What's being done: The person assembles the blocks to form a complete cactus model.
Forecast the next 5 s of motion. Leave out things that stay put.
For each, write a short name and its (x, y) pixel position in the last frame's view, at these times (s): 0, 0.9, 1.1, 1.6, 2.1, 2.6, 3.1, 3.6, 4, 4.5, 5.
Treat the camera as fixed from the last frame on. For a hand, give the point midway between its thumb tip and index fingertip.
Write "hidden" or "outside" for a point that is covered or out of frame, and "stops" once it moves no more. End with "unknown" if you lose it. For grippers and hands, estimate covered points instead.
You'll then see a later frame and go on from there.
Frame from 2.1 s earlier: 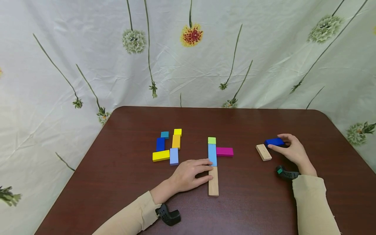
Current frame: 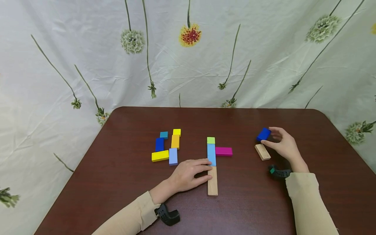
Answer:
dark blue rectangular block: (264, 135) (246, 135) (242, 137) (235, 139) (232, 140) stops
right hand: (258, 134) (240, 135) (236, 136) (229, 139) (226, 139) (226, 137) (224, 138) (223, 138) (227, 135) (243, 129) (251, 134)

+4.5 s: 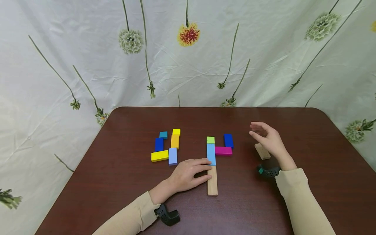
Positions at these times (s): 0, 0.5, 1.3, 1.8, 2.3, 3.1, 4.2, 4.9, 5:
short natural wood block: (262, 151) (262, 151) (262, 151) (262, 151) (259, 148) (248, 137) (233, 127) stops
right hand: (242, 128) (250, 134) (254, 145) (254, 149) (252, 147) (241, 135) (227, 125) stops

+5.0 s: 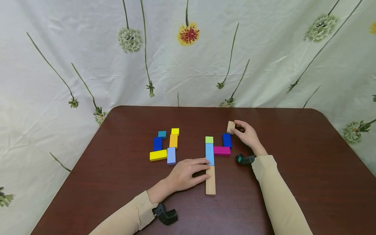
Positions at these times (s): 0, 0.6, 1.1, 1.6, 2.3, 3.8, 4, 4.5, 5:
left hand: (203, 172) (203, 172) (203, 172) (203, 172) (202, 173) (200, 171) (195, 169) (176, 156) (167, 156)

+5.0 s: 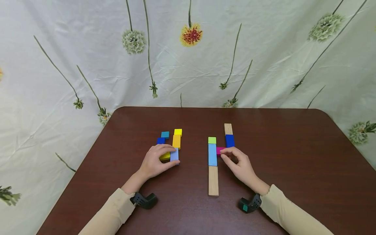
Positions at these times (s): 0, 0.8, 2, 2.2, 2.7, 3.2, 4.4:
periwinkle rectangular block: (175, 156) (174, 156) (186, 148) (192, 142) (202, 134) (207, 129) (213, 127)
left hand: (170, 156) (170, 157) (180, 148) (187, 143) (197, 134) (201, 128) (207, 126)
right hand: (214, 154) (210, 161) (207, 164) stops

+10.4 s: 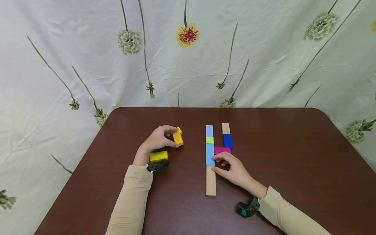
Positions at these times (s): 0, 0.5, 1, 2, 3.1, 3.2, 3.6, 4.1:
orange rectangular block: (178, 139) (193, 133) (195, 131) (198, 126) (204, 119) (205, 119) stops
left hand: (172, 137) (186, 132) (188, 130) (191, 127) (196, 120) (196, 120) (198, 120) (199, 121)

